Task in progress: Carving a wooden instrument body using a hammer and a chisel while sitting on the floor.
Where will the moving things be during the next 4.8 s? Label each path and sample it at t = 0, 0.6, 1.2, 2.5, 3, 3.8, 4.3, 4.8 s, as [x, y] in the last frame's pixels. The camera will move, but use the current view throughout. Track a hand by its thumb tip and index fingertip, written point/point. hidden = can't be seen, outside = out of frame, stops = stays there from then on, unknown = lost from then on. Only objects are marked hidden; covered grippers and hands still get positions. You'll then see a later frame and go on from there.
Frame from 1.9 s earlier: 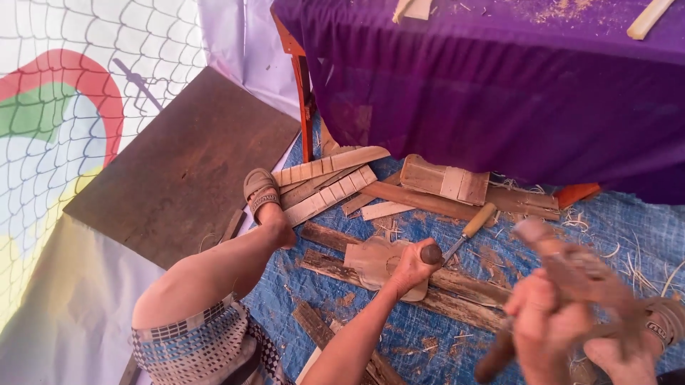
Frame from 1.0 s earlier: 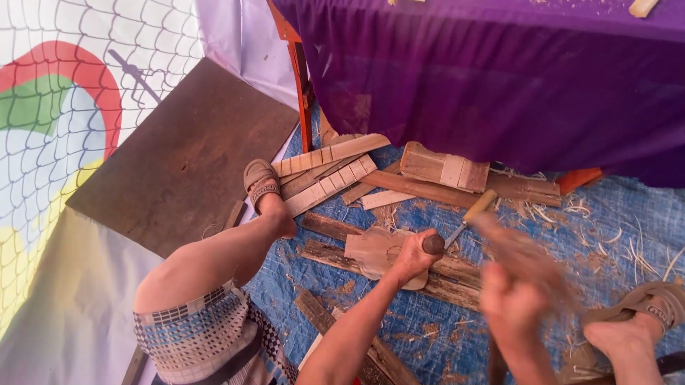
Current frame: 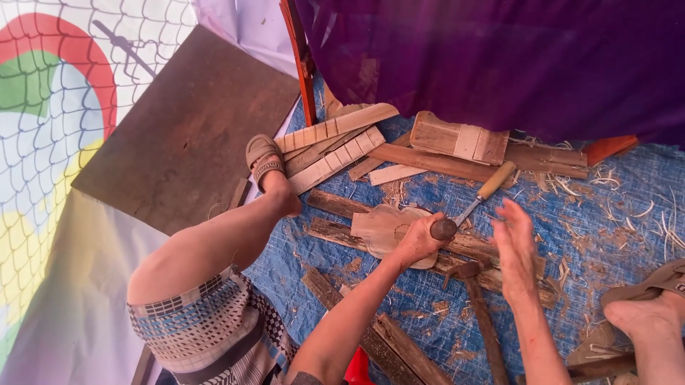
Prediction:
chisel with dark brown handle: [430, 232] [465, 248] [473, 253] [468, 252] [466, 249] [466, 249] [461, 242] [466, 247]
left hand: [450, 243]/[446, 230] [360, 249]/[358, 219] [362, 246]/[358, 217] [362, 244]/[359, 215] [360, 244]/[361, 215] [361, 244]/[361, 215] [359, 247]/[363, 216] [378, 250]/[374, 215]
right hand: [490, 220]/[498, 207] [492, 245]/[498, 243] [499, 260]/[502, 248] [477, 263]/[495, 257] [477, 259]/[491, 249] [477, 257]/[489, 243] [464, 253]/[476, 241] [467, 256]/[477, 245]

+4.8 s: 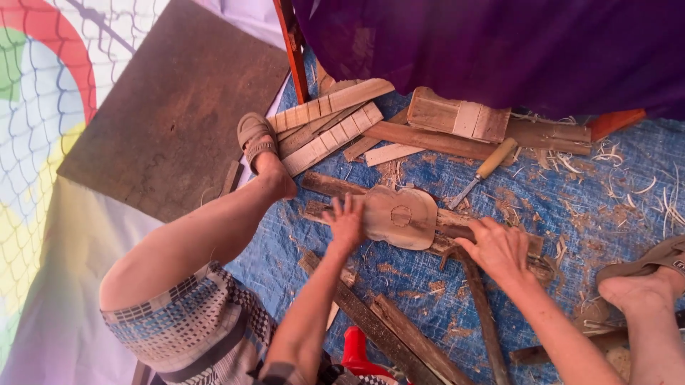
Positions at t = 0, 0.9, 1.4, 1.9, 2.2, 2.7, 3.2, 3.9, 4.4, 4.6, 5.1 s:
claw hammer with wooden handle: [476, 288] [522, 277] [577, 270] [574, 284] [581, 284] [469, 275] [451, 295] [442, 294] [436, 302] [430, 296] [424, 295]
chisel with dark brown handle: [458, 230] [446, 223] [445, 220] [443, 222] [437, 220] [436, 223] [464, 229] [453, 235] [450, 223] [447, 222] [431, 260]
guitar-shaped wooden instrument body: [394, 216] [385, 221] [385, 221] [385, 221] [385, 221] [385, 221] [385, 221] [381, 217] [377, 216] stops
left hand: [370, 234]/[366, 199] [471, 223]/[461, 225] [470, 220]/[462, 222] [464, 219]/[459, 219] [461, 220]/[454, 219] [456, 227]/[453, 221] [478, 232]/[481, 227] [471, 239]/[473, 242] [466, 228]/[468, 219] [466, 226]/[466, 217] [442, 269]/[458, 263]
right hand: [459, 239]/[470, 228] [509, 269]/[506, 270] [553, 254]/[536, 265] [559, 270]/[535, 286] [554, 268]/[540, 280] [467, 259]/[460, 261] [438, 280]/[444, 275] [428, 294]/[435, 285] [425, 294]/[432, 288] [418, 285]/[427, 279] [414, 282]/[423, 283]

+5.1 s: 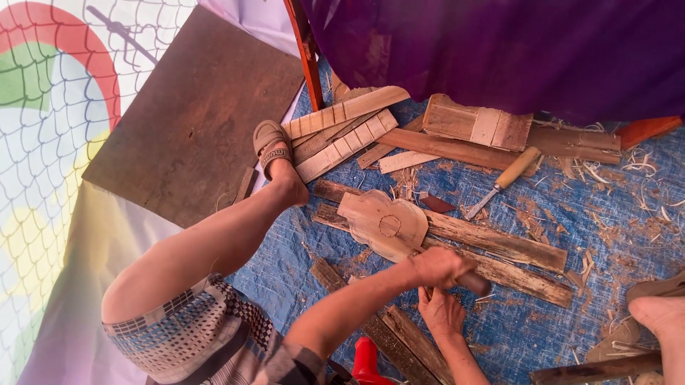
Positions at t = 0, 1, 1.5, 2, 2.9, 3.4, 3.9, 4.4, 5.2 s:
claw hammer with wooden handle: [435, 302] [479, 317] [477, 305] [495, 308] [522, 315] [576, 345] [527, 318] [562, 326] [567, 339]
chisel with dark brown handle: [442, 265] [440, 249] [425, 238] [456, 283] [464, 254] [456, 247] stops
guitar-shaped wooden instrument body: [383, 224] [370, 216] [358, 199] [398, 229] stops
left hand: [453, 275]/[469, 269] [449, 256]/[459, 251] [434, 252]/[446, 244] [461, 296]/[473, 294] [475, 263]/[483, 257] [470, 260]/[482, 253] stops
right hand: [425, 288]/[434, 289] [464, 309]/[475, 318] [467, 301]/[472, 316] [482, 299]/[487, 307] [526, 299]/[512, 300] [583, 328]/[566, 333] [524, 303]/[515, 311] [562, 318]/[548, 325] [573, 321]/[559, 329]

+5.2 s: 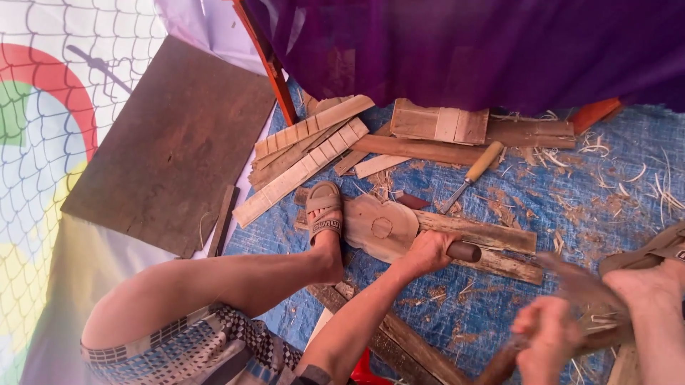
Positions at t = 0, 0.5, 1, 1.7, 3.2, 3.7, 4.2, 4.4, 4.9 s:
claw hammer with wooden handle: [546, 319] [547, 327] [553, 315] [535, 312] [534, 312] [513, 310] [502, 318] [539, 331] [495, 316]
chisel with dark brown handle: [436, 245] [436, 247] [433, 264] [432, 235] [421, 274] [429, 269] [431, 258] stops
left hand: [450, 254]/[457, 246] [449, 254]/[456, 248] [447, 275]/[452, 272] [445, 244]/[452, 237] [432, 288]/[437, 284] [438, 278]/[449, 276] [441, 263]/[447, 259] stops
right hand: [549, 301]/[537, 310] [544, 300]/[531, 312] [557, 296]/[542, 312] [539, 296]/[525, 308] [534, 290]/[525, 305] [518, 293]/[505, 307] [509, 297]/[496, 313] [545, 309]/[525, 319] [511, 299]/[500, 311]

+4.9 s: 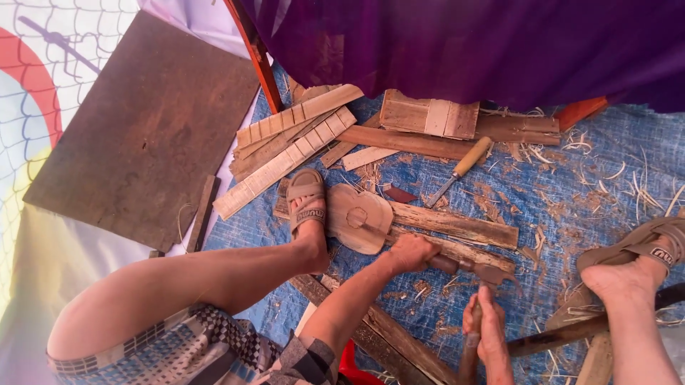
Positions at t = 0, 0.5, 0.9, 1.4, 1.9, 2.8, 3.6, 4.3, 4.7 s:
claw hammer with wooden handle: [479, 308] [501, 309] [472, 302] [487, 308] [474, 300] [477, 303] [521, 307] [501, 299] [477, 281]
chisel with dark brown handle: [414, 251] [392, 270] [405, 267] [417, 246] [410, 253] [409, 242] [417, 232] [410, 234] [395, 272]
left hand: [427, 257]/[432, 254] [404, 286]/[404, 282] [416, 279]/[421, 277] [432, 251]/[434, 246] [422, 257]/[424, 255] [417, 249]/[423, 243] [424, 236]/[428, 231] [423, 240]/[428, 231] [415, 289]/[412, 268]
right hand: [496, 292]/[485, 303] [506, 288]/[495, 302] [471, 282]/[464, 299] [499, 290]/[483, 302] [478, 283]/[465, 297] [484, 284]/[469, 300] [538, 283]/[514, 289] [508, 279]/[502, 291] [468, 283]/[486, 277]

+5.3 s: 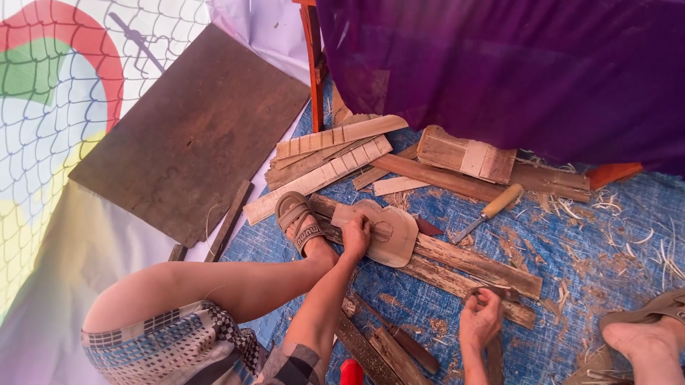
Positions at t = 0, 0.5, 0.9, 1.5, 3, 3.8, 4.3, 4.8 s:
chisel with dark brown handle: [393, 330] [393, 330] [393, 330] [391, 331] [448, 304] [450, 295] [443, 260] [439, 261]
guitar-shaped wooden instrument body: [379, 231] [374, 231] [374, 232] [377, 232] [393, 246] stops
left hand: [368, 222]/[367, 222] [364, 236]/[368, 226] [375, 246]/[378, 237] [372, 223]/[346, 199] [460, 316]/[483, 285] [457, 303]/[477, 283] [456, 265]/[456, 262] [455, 266]/[454, 263]
right hand: [474, 300]/[484, 290] [446, 301]/[449, 292] [429, 312]/[434, 308] [402, 351]/[411, 340] [458, 305]/[455, 307] [465, 294]/[464, 292] [486, 323]/[502, 329] [493, 317]/[498, 312]

